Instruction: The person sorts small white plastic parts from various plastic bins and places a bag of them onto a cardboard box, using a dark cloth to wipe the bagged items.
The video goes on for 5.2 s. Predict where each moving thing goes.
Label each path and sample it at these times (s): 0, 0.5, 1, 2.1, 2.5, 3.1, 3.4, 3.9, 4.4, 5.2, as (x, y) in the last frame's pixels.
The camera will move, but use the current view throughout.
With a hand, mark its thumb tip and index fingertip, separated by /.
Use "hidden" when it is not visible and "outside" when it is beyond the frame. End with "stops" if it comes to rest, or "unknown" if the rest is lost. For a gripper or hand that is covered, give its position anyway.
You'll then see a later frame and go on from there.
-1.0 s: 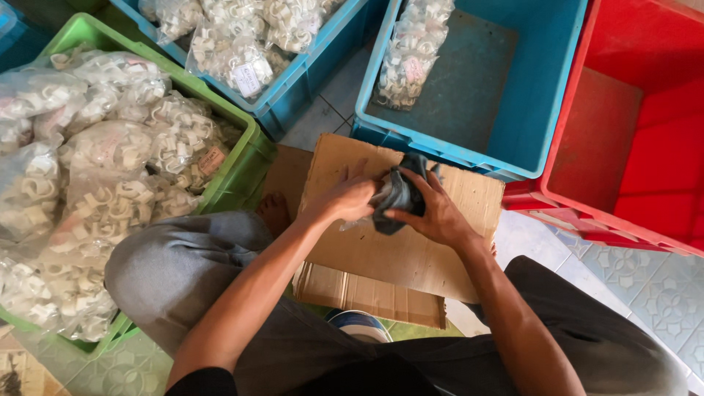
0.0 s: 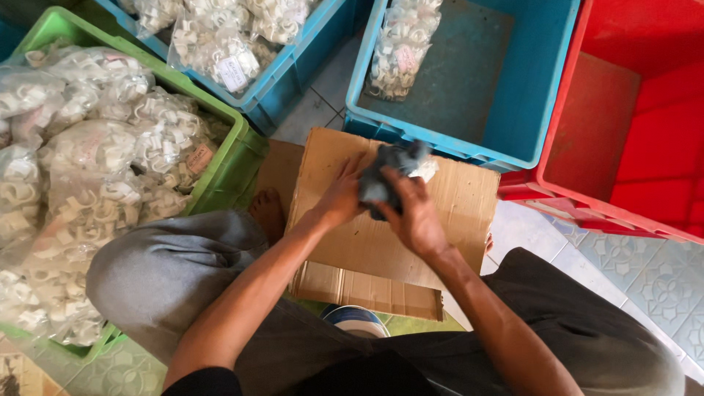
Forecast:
dark grey cloth: (388, 176) (385, 171) (388, 169) (426, 189) (442, 184) (433, 158) (373, 173) (371, 181) (402, 169) (382, 185)
clear bag of white plastic parts: (416, 173) (410, 173) (411, 165) (402, 166) (406, 168) (393, 170) (415, 167) (414, 175) (386, 186) (391, 185)
left hand: (374, 209)/(378, 179) (370, 199)/(374, 166) (365, 200)/(370, 166) (410, 184)/(386, 152) (395, 181)/(387, 161) (397, 198)/(391, 160) (395, 199)/(393, 168) (392, 200)/(385, 162) (390, 203)/(388, 165) (392, 209)/(385, 180)
right hand: (382, 202)/(389, 171) (383, 207)/(381, 183) (381, 205)/(379, 188) (426, 220)/(422, 179) (445, 180)/(453, 163) (427, 160)/(433, 142) (392, 194)/(382, 168) (393, 204)/(383, 180) (411, 190)/(406, 166) (397, 202)/(394, 181)

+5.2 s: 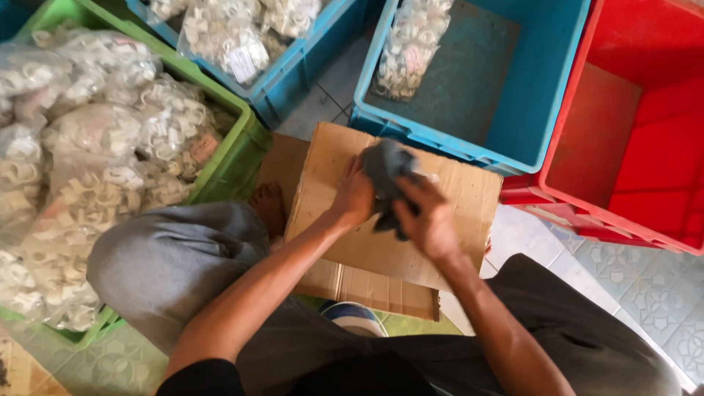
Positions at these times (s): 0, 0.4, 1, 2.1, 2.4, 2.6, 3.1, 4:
dark grey cloth: (388, 181) (433, 188) (428, 177) (447, 174) (395, 174) (455, 175) (451, 181) (451, 181)
clear bag of white plastic parts: (396, 183) (399, 183) (401, 169) (407, 175) (408, 174) (410, 175) (399, 184) (392, 173)
left hand: (395, 207)/(389, 178) (399, 203)/(392, 173) (400, 193)/(394, 161) (385, 193)/(385, 165) (382, 190)/(383, 157) (384, 191)/(381, 165) (414, 164)/(381, 144) (401, 189)/(386, 157)
right hand: (402, 200)/(400, 178) (442, 185)/(441, 175) (435, 174)/(429, 171) (449, 184)/(452, 167) (402, 195)/(400, 175) (450, 188)/(454, 169) (390, 220)/(412, 169) (398, 201)/(407, 173)

